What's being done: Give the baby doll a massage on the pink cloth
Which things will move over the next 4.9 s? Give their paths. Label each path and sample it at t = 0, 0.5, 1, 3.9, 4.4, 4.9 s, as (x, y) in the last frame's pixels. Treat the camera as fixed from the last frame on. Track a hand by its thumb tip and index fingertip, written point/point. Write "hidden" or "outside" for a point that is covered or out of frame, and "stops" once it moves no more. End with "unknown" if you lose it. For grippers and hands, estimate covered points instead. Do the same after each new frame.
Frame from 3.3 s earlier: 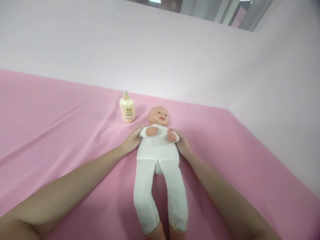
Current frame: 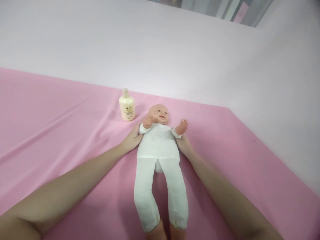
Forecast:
left hand: (147, 132)/(150, 125) (143, 127)/(139, 119) (143, 128)/(143, 119) (145, 132)/(148, 122) stops
right hand: (173, 134)/(170, 132) (180, 129)/(176, 128) (177, 132)/(178, 124) (171, 133)/(174, 122) stops

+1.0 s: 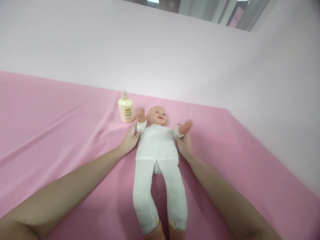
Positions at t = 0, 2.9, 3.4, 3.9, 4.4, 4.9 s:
left hand: (142, 130)/(142, 121) (144, 134)/(147, 124) stops
right hand: (176, 133)/(177, 125) (170, 134)/(172, 123) (171, 135)/(172, 123) (171, 134)/(172, 124) (171, 135)/(172, 124) (172, 137)/(171, 129)

